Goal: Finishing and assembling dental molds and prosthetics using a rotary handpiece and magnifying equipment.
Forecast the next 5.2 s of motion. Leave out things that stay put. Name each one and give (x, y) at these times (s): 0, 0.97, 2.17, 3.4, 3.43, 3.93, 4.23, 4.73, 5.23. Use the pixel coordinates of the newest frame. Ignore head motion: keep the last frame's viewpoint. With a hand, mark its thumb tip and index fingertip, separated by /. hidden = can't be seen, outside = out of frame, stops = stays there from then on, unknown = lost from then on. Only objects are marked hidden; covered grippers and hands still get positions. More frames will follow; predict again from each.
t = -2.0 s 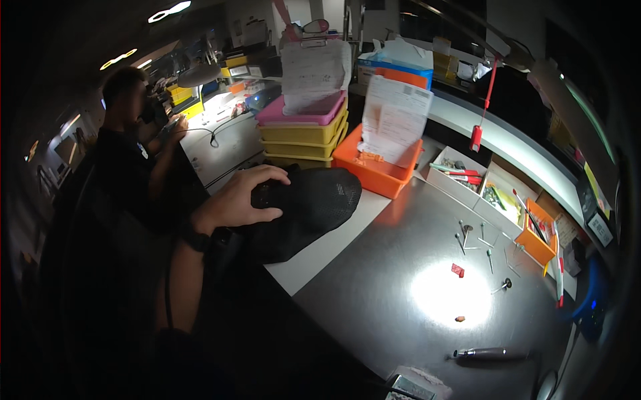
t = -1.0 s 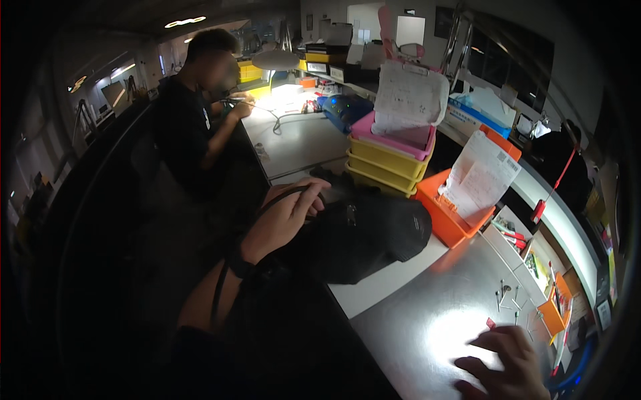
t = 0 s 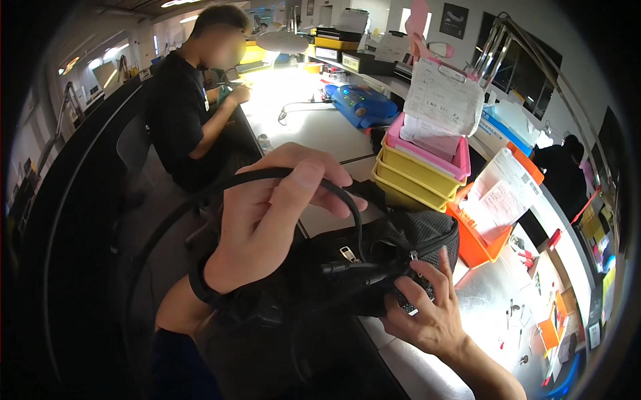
black mesh zip bag: (386, 262) (388, 274) (408, 286) (410, 280) (411, 281) (410, 289) (411, 285) (406, 288) (412, 288)
black cable: (285, 173) (347, 120) (332, 296) (329, 318) (329, 318) (326, 314) (330, 305) (338, 277) (340, 305)
left hand: (308, 162)/(342, 183) (382, 125)/(388, 144) (372, 311)/(361, 281) (375, 317)/(389, 297) (374, 317)/(389, 297) (376, 312)/(379, 293) (371, 305)/(375, 281) (375, 282)/(377, 270) (373, 303)/(394, 282)
right hand: (397, 312)/(398, 309) (427, 264)/(431, 252) (435, 313)/(438, 308) (422, 295)/(430, 285) (421, 294)/(430, 286) (451, 247)/(462, 250) (451, 252)/(457, 235) (438, 341)/(438, 333) (440, 305)/(458, 241)

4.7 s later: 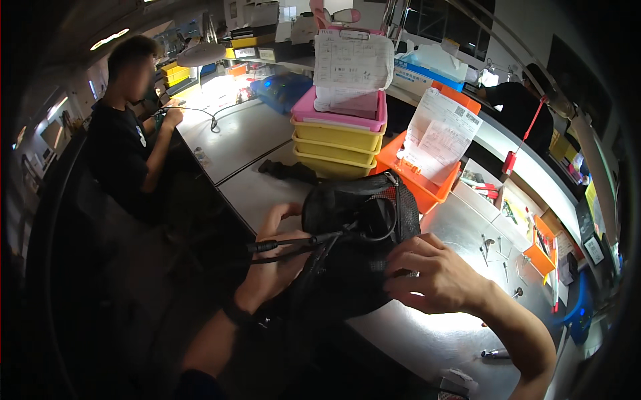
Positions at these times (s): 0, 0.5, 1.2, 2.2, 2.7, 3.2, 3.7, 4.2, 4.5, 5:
black mesh zip bag: (351, 250) (357, 250) (361, 246) (351, 254) (361, 242) (372, 243) (371, 240) (372, 237) (373, 241) (375, 247)
black cable: (275, 256) (278, 280) (255, 300) hidden hidden hidden hidden hidden hidden hidden
left hand: (316, 252)/(314, 240) (318, 273)/(326, 247) (304, 289)/(306, 271) (315, 243)/(325, 234) (322, 177)/(336, 157) (390, 171)/(398, 162) (388, 164)/(394, 164) (389, 166)/(394, 163) (395, 174)/(404, 174) (396, 165)/(402, 167)
right hand: (398, 295)/(394, 287) (387, 258)/(380, 189) (420, 216)/(414, 206) (392, 182)/(385, 174) (391, 168)/(390, 167) (405, 156)/(401, 154) (412, 170)/(409, 169) (426, 164)/(420, 168) (408, 175)/(408, 178) (415, 188)/(413, 193)

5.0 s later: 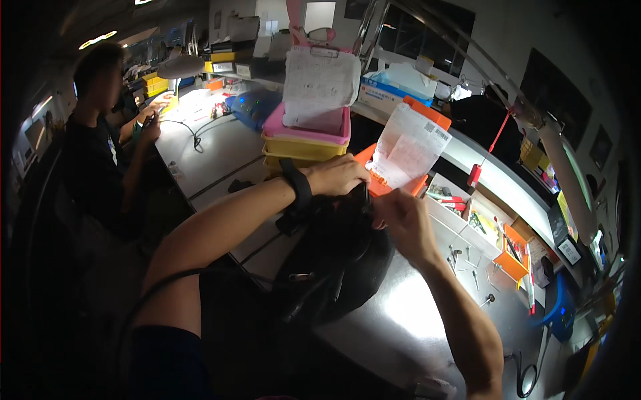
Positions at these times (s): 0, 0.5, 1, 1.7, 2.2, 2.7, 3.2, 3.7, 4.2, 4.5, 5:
black mesh zip bag: (340, 260) (336, 265) (346, 260) (338, 261) (335, 259) (335, 232) stops
rotary handpiece: (472, 358) (472, 358) (472, 358) (472, 358) (472, 358) (472, 358) (472, 358) (470, 360) (486, 345) (482, 337) (496, 337)
left hand: (360, 181)/(366, 183) (360, 183)/(365, 186) (327, 260)/(332, 218) (323, 258)/(331, 248) (321, 263)/(308, 256) (240, 263)/(244, 262) outside (481, 314)/(477, 314) (457, 297)/(454, 294) (479, 304)/(469, 308) (456, 338)/(460, 327)
right hand: (377, 202)/(376, 208) (374, 219)/(374, 221) (385, 200)/(386, 202) (376, 275)/(362, 261) (376, 262)/(366, 256) (482, 307)/(480, 297) (530, 315)/(530, 311) (471, 359)/(474, 352) (482, 353)/(490, 338) (478, 347)/(489, 333) (489, 345)/(501, 331)

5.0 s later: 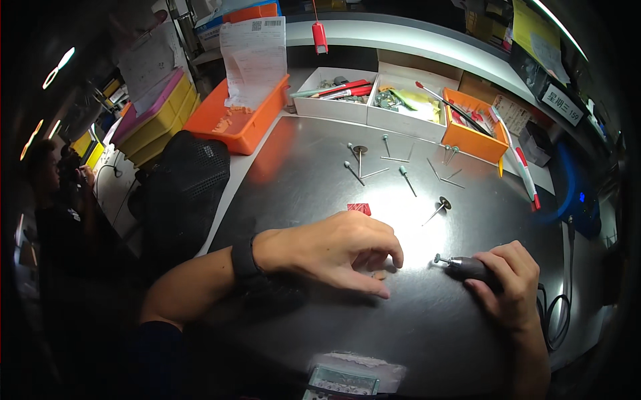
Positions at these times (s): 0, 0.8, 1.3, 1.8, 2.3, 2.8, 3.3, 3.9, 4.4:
rotary handpiece: (476, 269) (494, 279) (469, 253) (469, 262) (481, 255) (485, 260) stops
small tooth model: (380, 275) (433, 290) (405, 282) (414, 257) (401, 247) (404, 253) (410, 279) (412, 278) (369, 175)
black strap-on device with cable: hidden hidden hidden hidden hidden hidden hidden (506, 394) (538, 254)
left hand: (384, 289)/(391, 269) (420, 296)/(437, 281) (393, 280)/(401, 267) (408, 263)/(421, 243) (385, 247)/(402, 232) (389, 252)/(409, 237) (396, 276)/(407, 262) (399, 280)/(409, 266) (364, 187)/(374, 173)
right hand: (469, 281)/(482, 258) (474, 271)/(488, 256) (455, 259)/(463, 235) (468, 269)/(476, 248) (476, 257)/(486, 241) outside (364, 399)/(392, 379) outside/(491, 399) (512, 289)/(529, 267)

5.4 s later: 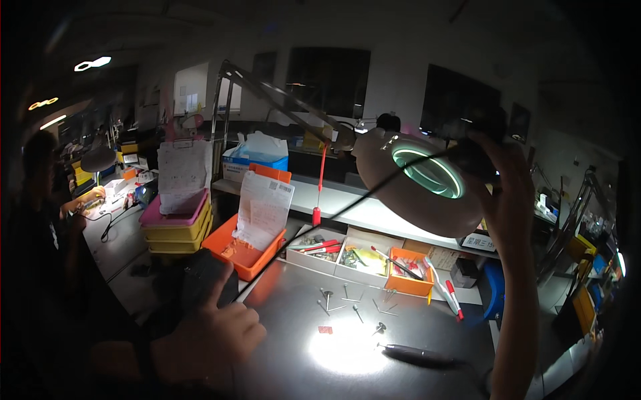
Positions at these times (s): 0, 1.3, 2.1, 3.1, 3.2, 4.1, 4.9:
black strap-on device with cable: (479, 152) hidden (357, 224) (377, 235) (378, 235) (355, 232) (373, 236)
left hand: (248, 338)/(246, 338) (298, 190)/(302, 190) (268, 382)/(267, 378) (258, 385)/(262, 375) (263, 386)/(269, 377) (301, 318)/(303, 313) outside
right hand: (463, 180)/(473, 139) (412, 192)/(409, 188) (358, 216)/(365, 224) (370, 208)/(374, 212) (369, 208)/(372, 211) (352, 223)/(355, 215) (372, 230)/(375, 225)

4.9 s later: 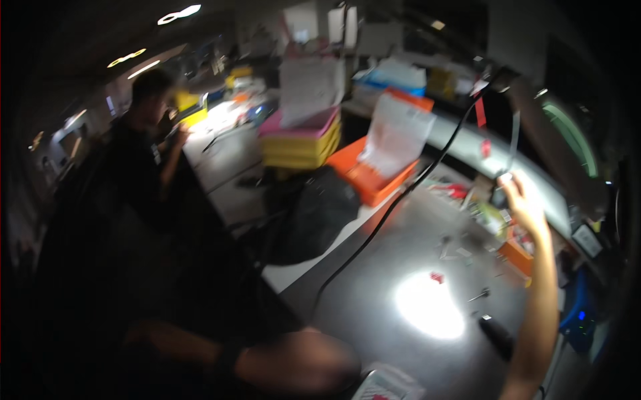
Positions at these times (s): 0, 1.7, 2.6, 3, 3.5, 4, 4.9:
black strap-on device with cable: (503, 192) hidden hidden hidden (467, 201) (467, 201) (490, 212)
left hand: (333, 376)/(345, 367) (287, 350)/(301, 350) (287, 349)/(304, 353) (310, 370)/(326, 372) (284, 186)/(302, 189) (332, 115)/(332, 122) (413, 155)/(413, 152)

